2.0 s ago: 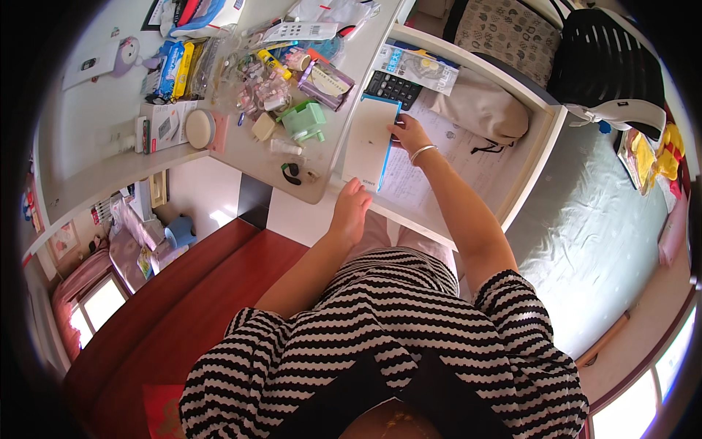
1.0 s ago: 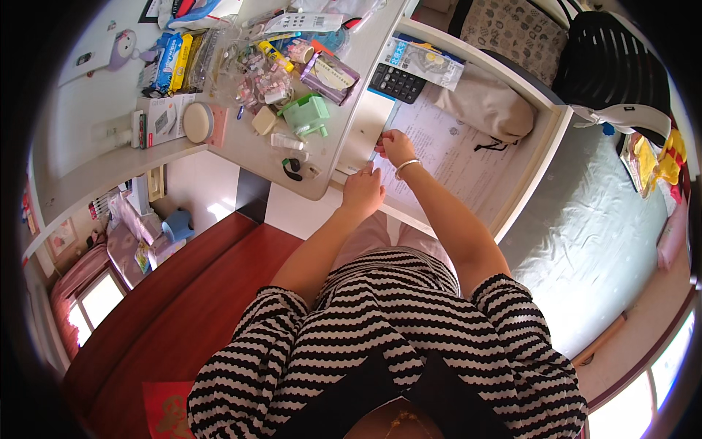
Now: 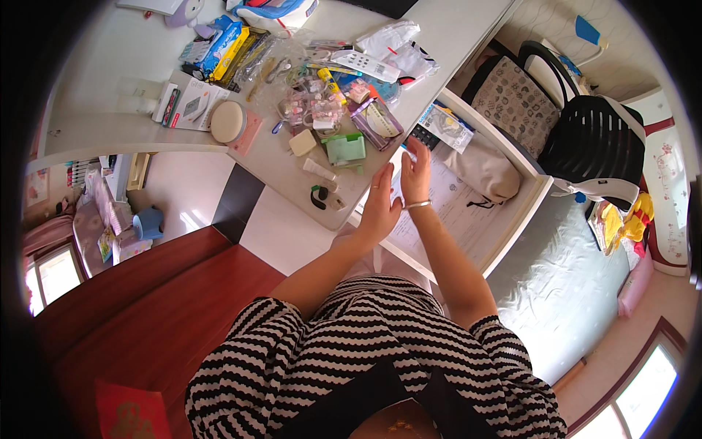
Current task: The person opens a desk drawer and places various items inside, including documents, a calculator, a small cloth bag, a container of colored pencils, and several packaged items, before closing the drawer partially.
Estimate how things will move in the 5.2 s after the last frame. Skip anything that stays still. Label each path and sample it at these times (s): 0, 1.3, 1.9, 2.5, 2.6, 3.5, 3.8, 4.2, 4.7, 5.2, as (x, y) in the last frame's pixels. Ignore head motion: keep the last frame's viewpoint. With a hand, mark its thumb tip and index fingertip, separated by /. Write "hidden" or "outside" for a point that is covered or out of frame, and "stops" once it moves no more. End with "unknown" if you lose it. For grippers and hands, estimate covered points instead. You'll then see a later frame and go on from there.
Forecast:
purple pack of cards: (376, 123) (444, 159) (438, 194) (392, 163) (389, 159) (397, 159) (402, 155) stops
clear blue ruler set pouch: (381, 88) (381, 88) (381, 88) (381, 88) (381, 88) (381, 88) (381, 88) (385, 89) (377, 82) (426, 104)
left hand: (395, 198)/(392, 165) (434, 165)/(433, 160) (433, 202)/(437, 192) (387, 174)/(388, 169) (386, 170)/(386, 165) (399, 171)/(398, 160) (412, 166)/(408, 153) (388, 114)/(387, 112) (384, 113)/(379, 103) (377, 114)/(362, 99)
right hand: (403, 155)/(410, 141) (477, 169)/(466, 157) (448, 199)/(446, 190) (403, 169)/(407, 161) (402, 166)/(403, 156) (403, 156)/(409, 147) (418, 153)/(422, 141) (404, 102)/(410, 91) (401, 96)/(404, 93) (458, 120)/(456, 116)

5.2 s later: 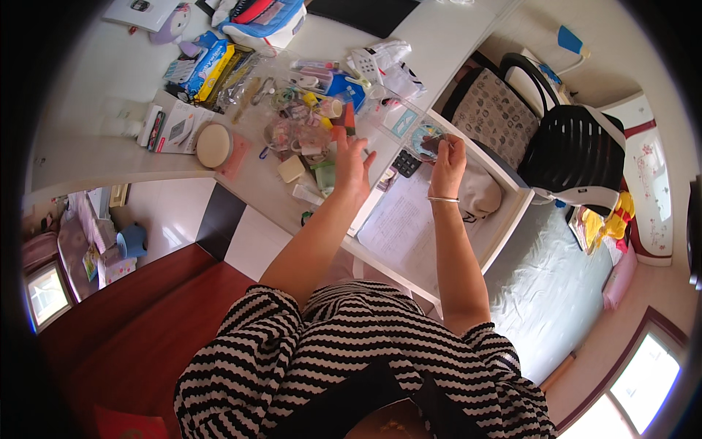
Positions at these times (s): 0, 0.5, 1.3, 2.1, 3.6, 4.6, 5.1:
clear blue ruler set pouch: (412, 130) (438, 164) (384, 209) (358, 199) hidden hidden hidden
blue disc: (347, 90) (347, 90) (347, 90) (347, 90) (347, 90) (340, 89) (360, 71)
left hand: (364, 140)/(348, 123) (358, 140)/(348, 128) (367, 233)/(363, 211) (358, 236)/(355, 209) (374, 177)/(362, 143) (322, 81)/(323, 74) (318, 78)/(321, 70)
right hand: (442, 141)/(440, 137) (456, 185)/(459, 175) (389, 219)/(387, 214) (360, 206)/(358, 209) (409, 148)/(390, 147) (351, 90)/(349, 71) (374, 63)/(377, 58)

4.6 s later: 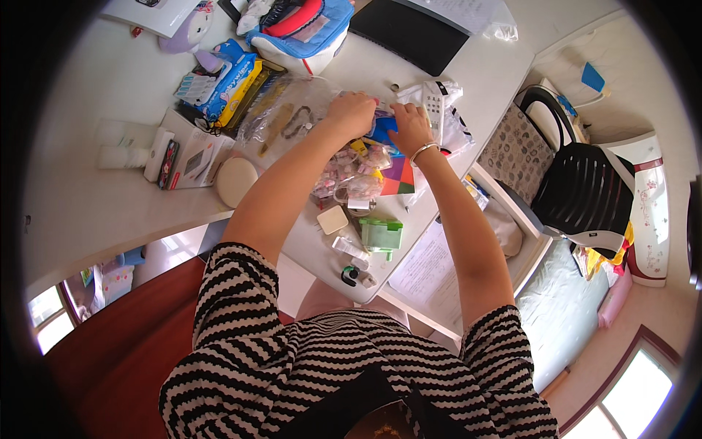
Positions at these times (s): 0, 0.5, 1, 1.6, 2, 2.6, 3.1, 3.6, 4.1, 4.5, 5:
blue disc: (385, 130) (412, 115) (463, 127) (513, 237) (505, 249) hidden hidden hidden hidden hidden hidden
purple disc: hidden (401, 96) (451, 122) (487, 237) (510, 272) (491, 298) (451, 274) (422, 239) (401, 262) (398, 265) (397, 271)
left hand: (365, 117)/(366, 108) (362, 113)/(364, 103) (404, 99)/(411, 103) (444, 201)/(454, 209) (462, 224)/(474, 231) (455, 272)/(457, 270) (416, 269)/(415, 262) (400, 250)/(399, 249) (387, 267)/(392, 267) (393, 271)/(394, 273) (395, 267)/(395, 268)
right hand: (394, 130)/(394, 107) (426, 107)/(428, 99) (479, 137)/(479, 129) (520, 240)/(516, 235) (518, 251)/(516, 243) (499, 280)/(491, 269) (439, 270)/(442, 266) (413, 222)/(419, 211) (399, 243)/(399, 231) (400, 251)/(402, 238) (401, 253)/(402, 240)

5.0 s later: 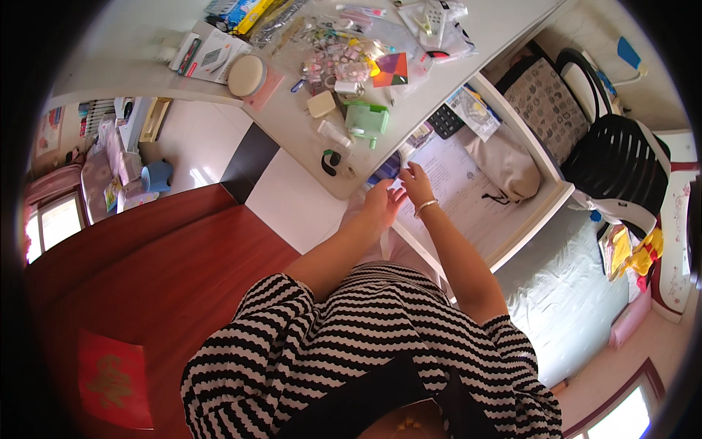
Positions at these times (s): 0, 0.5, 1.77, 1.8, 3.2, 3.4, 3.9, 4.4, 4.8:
green pencil sharpener: (366, 120) (366, 120) (415, 196) (414, 195) (403, 200) stops
left hand: (391, 180)/(391, 183) (375, 170)/(374, 153) (407, 197)/(412, 195) (406, 197)/(411, 195) (342, 118)/(339, 97) (305, 89)/(299, 76) (284, 70)/(288, 67) (307, 47)/(306, 25) (432, 44)/(443, 37)
right hand: (402, 171)/(407, 162) (403, 160)/(414, 145) (416, 209)/(431, 194) (414, 209)/(430, 193) (362, 127)/(376, 99) (344, 77)/(353, 52) (319, 28)/(321, 19) (350, 27)/(351, 25) (444, 48)/(464, 37)

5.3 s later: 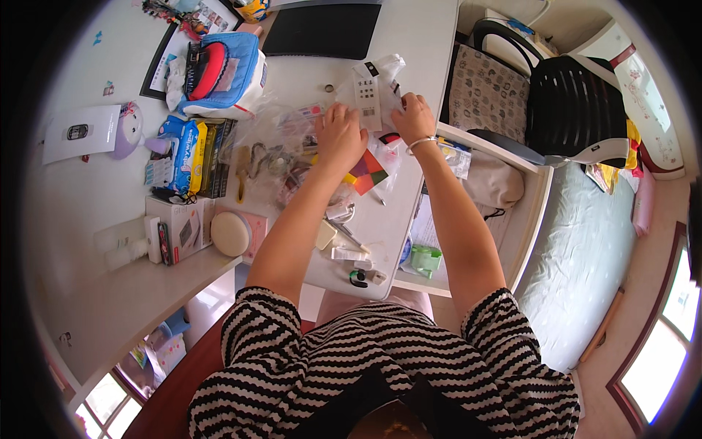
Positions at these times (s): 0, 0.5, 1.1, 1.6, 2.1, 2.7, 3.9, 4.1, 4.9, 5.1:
white plastic packet with red and black marks: (386, 97) (409, 98) (482, 178) (491, 178) stops
long white packet with yellow item: (367, 97) (355, 89) (373, 96) (373, 96) (373, 96) (373, 96) (414, 96) (437, 117) (451, 178) (443, 153)
left hand: (362, 129)/(354, 113) (359, 113)/(349, 100) (458, 178)/(461, 168) (473, 165)/(470, 154) (483, 181)/(493, 162) (482, 187)/(491, 167) (410, 93)/(411, 95) (428, 92)/(430, 91) (417, 171)/(422, 170) (421, 164)/(417, 156)
right hand: (397, 111)/(403, 102) (418, 116)/(421, 110) (484, 186)/(484, 177) (490, 203)/(487, 203) (493, 190)/(504, 171) (489, 186)/(504, 168) (426, 112)/(417, 110) (446, 135)/(437, 134) (475, 187)/(476, 182) (462, 162)/(462, 155)

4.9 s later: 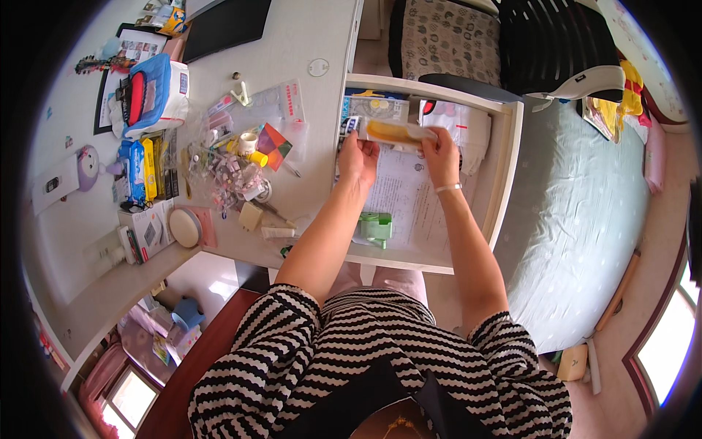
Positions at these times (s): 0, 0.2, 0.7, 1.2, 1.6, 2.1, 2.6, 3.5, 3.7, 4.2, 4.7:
long white packet with yellow item: (395, 133) (382, 106) (374, 100) (359, 98) (374, 103) (374, 103) (374, 103) (374, 103) (375, 99) (374, 91) hidden
clear zip bag with red label: (263, 110) (263, 110) (263, 110) (263, 110) (266, 110) (270, 111) (258, 99) (393, 182) (388, 179) (389, 175) (383, 169)
left hand: (355, 132)/(362, 129) (356, 124)/(354, 116) (365, 115)/(362, 103) (357, 117)/(346, 99) (309, 124)/(296, 111) (308, 134)/(291, 111) (312, 139)/(291, 117) (387, 196)/(390, 190) (381, 193)/(384, 187) (381, 186)/(382, 178) (377, 180)/(376, 170)
right hand: (425, 139)/(427, 133) (406, 113)/(407, 105) (397, 112)/(394, 97) (366, 108)/(359, 86) (303, 98)/(294, 77) (298, 91)/(302, 82) (290, 73)/(293, 63) (415, 132)/(418, 120) (406, 120)/(419, 106) (396, 92)/(396, 91) (398, 85)/(398, 88)

